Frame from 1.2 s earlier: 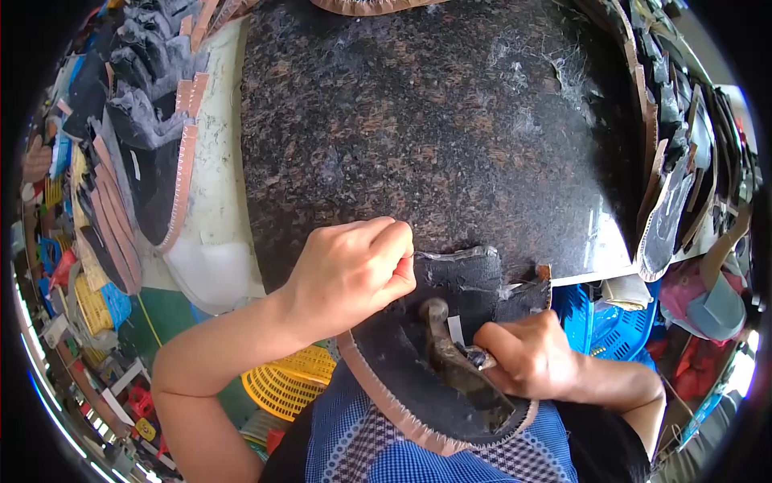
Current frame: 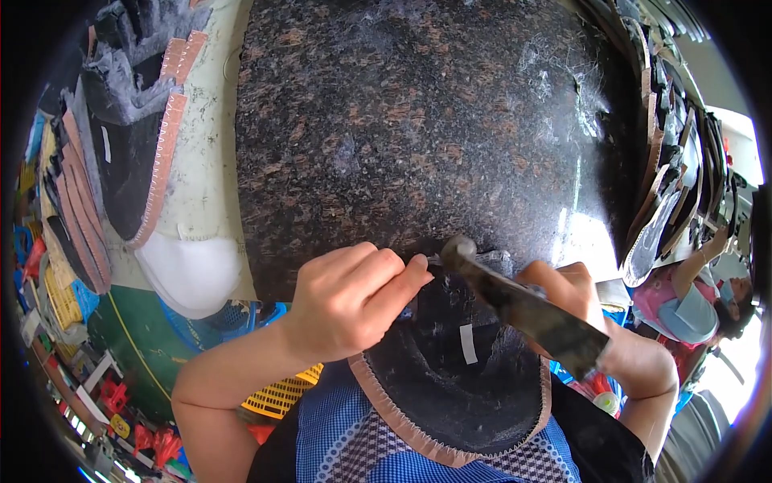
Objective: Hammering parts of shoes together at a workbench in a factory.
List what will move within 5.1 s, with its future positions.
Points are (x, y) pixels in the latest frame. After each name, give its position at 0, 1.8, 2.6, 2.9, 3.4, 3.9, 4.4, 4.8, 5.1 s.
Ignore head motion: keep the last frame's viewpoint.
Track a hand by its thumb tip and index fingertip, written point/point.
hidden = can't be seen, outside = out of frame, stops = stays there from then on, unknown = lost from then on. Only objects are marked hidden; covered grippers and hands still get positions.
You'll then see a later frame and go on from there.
metal hammer with wooden handle: (521, 308) (698, 357) (685, 52) hidden hidden (577, 295) (530, 316) (530, 324) (561, 299)
black shoe upper with pink trim: (456, 374) (648, 230) (653, 248) stops
black shoe upper with pink trim: outside outside outside outside (581, 264) (442, 351) (434, 343) (437, 355) (436, 357)
left hand: (412, 277)/(423, 260) (668, 206)/(677, 181) outside outside unknown
right hand: (508, 316)/(523, 298) (691, 361)/(677, 358) (672, 62)/(669, 76) outside outside (533, 345)/(550, 295) (528, 334)/(538, 311) (522, 333)/(536, 313) (545, 307)/(561, 294)

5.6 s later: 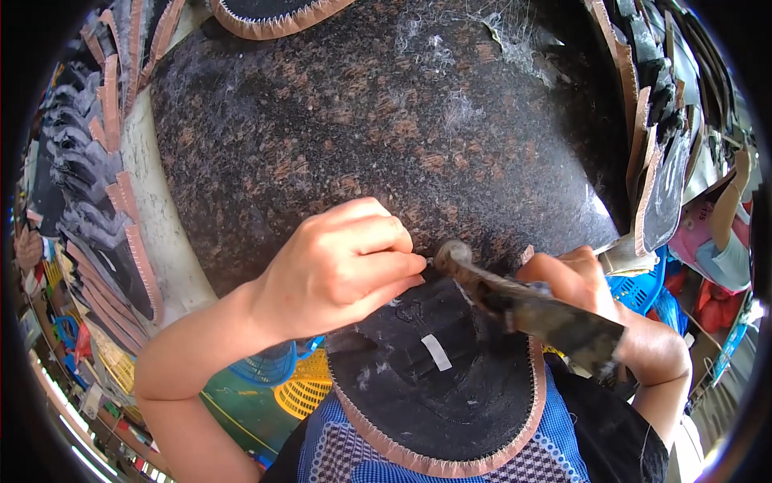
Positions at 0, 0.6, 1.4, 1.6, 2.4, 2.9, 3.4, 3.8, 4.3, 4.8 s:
metal hammer with wooden handle: (528, 308) (542, 293) (539, 279) (512, 275) (461, 332) (475, 318) (468, 348) (450, 330) (450, 333) (443, 334)
black shoe upper with pink trim: (439, 368) (440, 368) (442, 371) (444, 368) (442, 375) (439, 370) (440, 369) (452, 373) (457, 372) (458, 372)
left hand: (406, 285)/(416, 266) (402, 289)/(409, 274) (396, 297)/(406, 287) (386, 302)/(389, 288) (358, 313)/(362, 303) (355, 305)/(360, 285) (349, 290)/(350, 285) (359, 311)/(357, 303) (367, 312)/(351, 299) (358, 312)/(348, 307)
right hand: (506, 315)/(525, 295) (510, 312)/(530, 285) (503, 295)/(527, 273) (498, 295)/(520, 276) (461, 330)/(479, 313) (464, 333)/(472, 318) (465, 359)/(476, 341) (459, 328)/(466, 310) (447, 333)/(455, 309) (449, 328)/(447, 315)

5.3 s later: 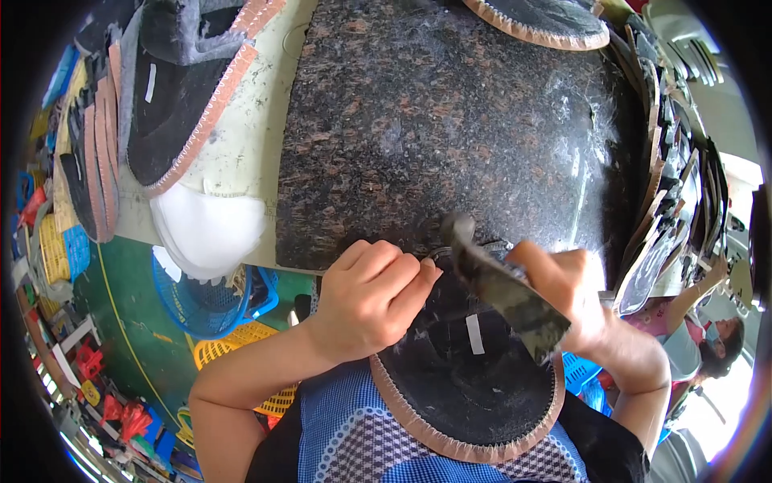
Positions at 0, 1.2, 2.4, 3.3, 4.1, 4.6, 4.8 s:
metal hammer with wooden handle: (504, 287) (654, 296) hidden hidden (563, 312) (589, 319) (530, 305)
black shoe upper with pink trim: (468, 360) (636, 284) stops
black shoe upper with pink trim: (539, 21) (539, 21) (558, 7) (244, 346) (431, 338) (436, 330) (439, 338)
left hand: (424, 283)/(428, 273) (647, 253)/(676, 237) outside unknown
right hand: (501, 298)/(520, 283) (644, 305)/(634, 311) unknown

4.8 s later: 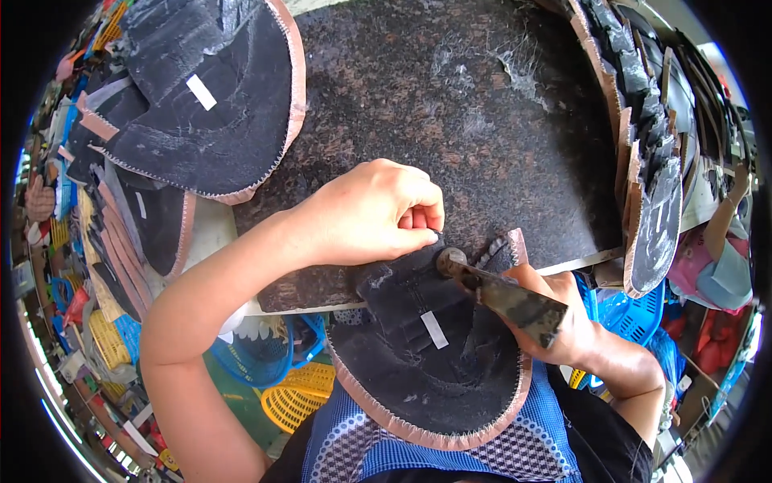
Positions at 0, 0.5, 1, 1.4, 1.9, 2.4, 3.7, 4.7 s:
metal hammer with wooden handle: (502, 293) (525, 280) (527, 280) (509, 268) (500, 260) (475, 307) (474, 271) (483, 292)
black shoe upper with pink trim: (434, 344) (432, 344) (434, 343) (434, 341) (432, 346) (431, 352) (411, 353) (418, 355)
left hand: (427, 238)/(424, 229) (409, 252)/(421, 236) (406, 254)/(416, 237) (405, 257)/(413, 238) (401, 272)/(404, 253) (388, 282)/(399, 262) (369, 275)/(363, 266) (362, 274)/(363, 256)
right hand: (500, 313)/(503, 287) (504, 293)/(513, 268) (498, 285)/(512, 268) (493, 281)/(510, 260) (491, 274)/(505, 250) (485, 284)/(499, 264) (467, 307)/(473, 276) (467, 313)/(476, 288)

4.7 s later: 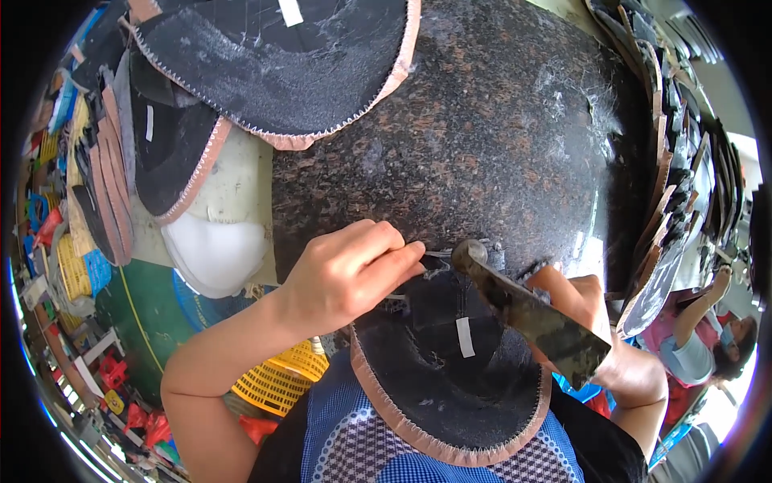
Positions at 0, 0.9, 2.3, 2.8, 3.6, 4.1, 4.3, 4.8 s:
metal hammer with wooden handle: (528, 312) (503, 298) (622, 226) (614, 229) hidden hidden hidden (619, 261)
black shoe upper with pink trim: (455, 360) (456, 362) (631, 79) outside outside stops
black shoe upper with pink trim: (283, 51) (283, 51) (283, 51) (283, 51) (301, 42) (337, 179) (508, 300) (451, 334)
left hand: (406, 263)/(420, 246) (408, 277)/(416, 264) (601, 16)/outside unknown
right hand: (508, 327)/(524, 306) (500, 300)/(512, 282) (610, 239)/(597, 257) (599, 242)/(590, 247) outside outside outside (612, 329)/(577, 285)

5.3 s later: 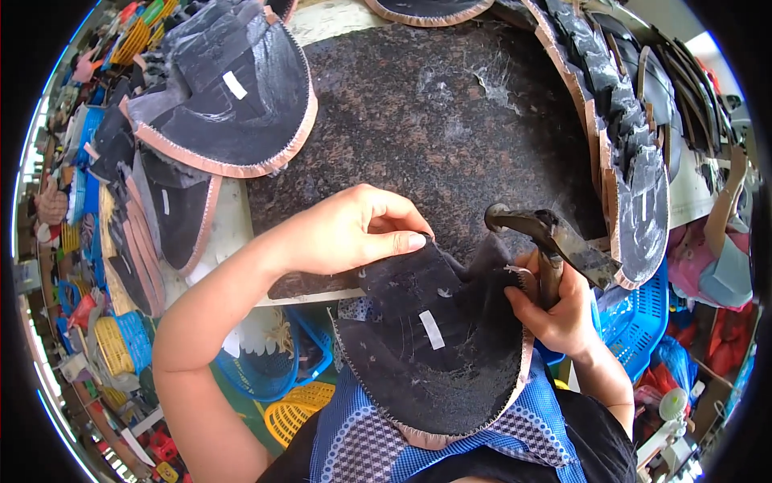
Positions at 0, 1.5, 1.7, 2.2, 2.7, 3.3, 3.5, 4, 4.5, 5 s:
metal hammer with wooden handle: (540, 235) (489, 278) (515, 246) (499, 239) (483, 245) (476, 278) (482, 247) (468, 262) (468, 200) (462, 210)
black shoe upper with pink trim: (434, 341) (430, 351) (430, 350) (433, 350) (439, 351) (440, 353) (436, 354) (435, 352) (438, 350) (435, 359)
left hand: (423, 241)/(424, 239) (407, 245)/(412, 227) (405, 251)/(413, 230) (398, 257)/(403, 244) (386, 267)/(394, 253) (374, 265)/(379, 249) (370, 268)/(374, 259) (367, 272)/(370, 253) (367, 277)/(359, 263) (365, 280)/(374, 274)
right hand: (511, 294)/(518, 270) (485, 273)/(495, 257) (492, 264)/(503, 241) (480, 259)/(492, 237) (472, 266)/(481, 244) (477, 282)/(475, 259) (468, 261)/(475, 240) (447, 282)/(457, 257) (436, 260)/(442, 223) (434, 301)/(456, 256)

